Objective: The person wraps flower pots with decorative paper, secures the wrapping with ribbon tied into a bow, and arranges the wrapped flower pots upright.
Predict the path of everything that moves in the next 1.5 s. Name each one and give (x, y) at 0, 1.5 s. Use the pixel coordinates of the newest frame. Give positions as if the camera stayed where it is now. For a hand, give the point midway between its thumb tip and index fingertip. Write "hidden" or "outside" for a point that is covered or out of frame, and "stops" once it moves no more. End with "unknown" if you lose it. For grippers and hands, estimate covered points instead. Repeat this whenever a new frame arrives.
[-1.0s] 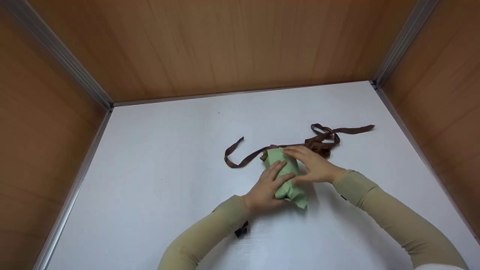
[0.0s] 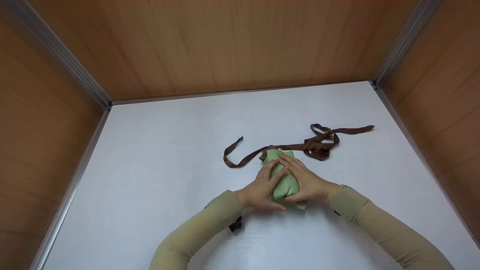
left hand: (282, 184) (253, 165)

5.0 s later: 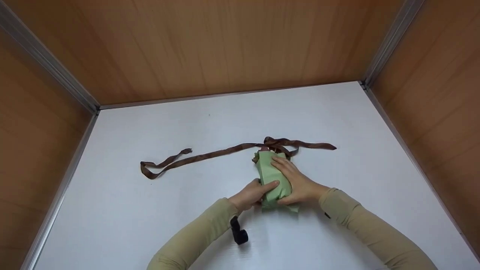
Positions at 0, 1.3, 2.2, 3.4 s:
flowers wrapped in green paper: (275, 178) (267, 170) (246, 138) (247, 136)
long brown ribbon: (250, 145) (250, 145) (250, 145) (266, 141)
left hand: (272, 182) (258, 172) (236, 141) (236, 141)
right hand: (270, 182) (272, 174) (255, 141) (269, 140)

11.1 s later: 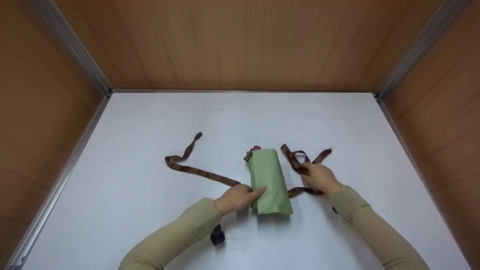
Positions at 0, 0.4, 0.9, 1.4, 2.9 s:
long brown ribbon: (295, 191) (296, 192) (322, 179) (248, 200) (248, 199)
left hand: (254, 195) (255, 195) (255, 196) (236, 181) (225, 176)
right hand: (299, 171) (314, 172) (262, 190) (257, 192) (258, 192)

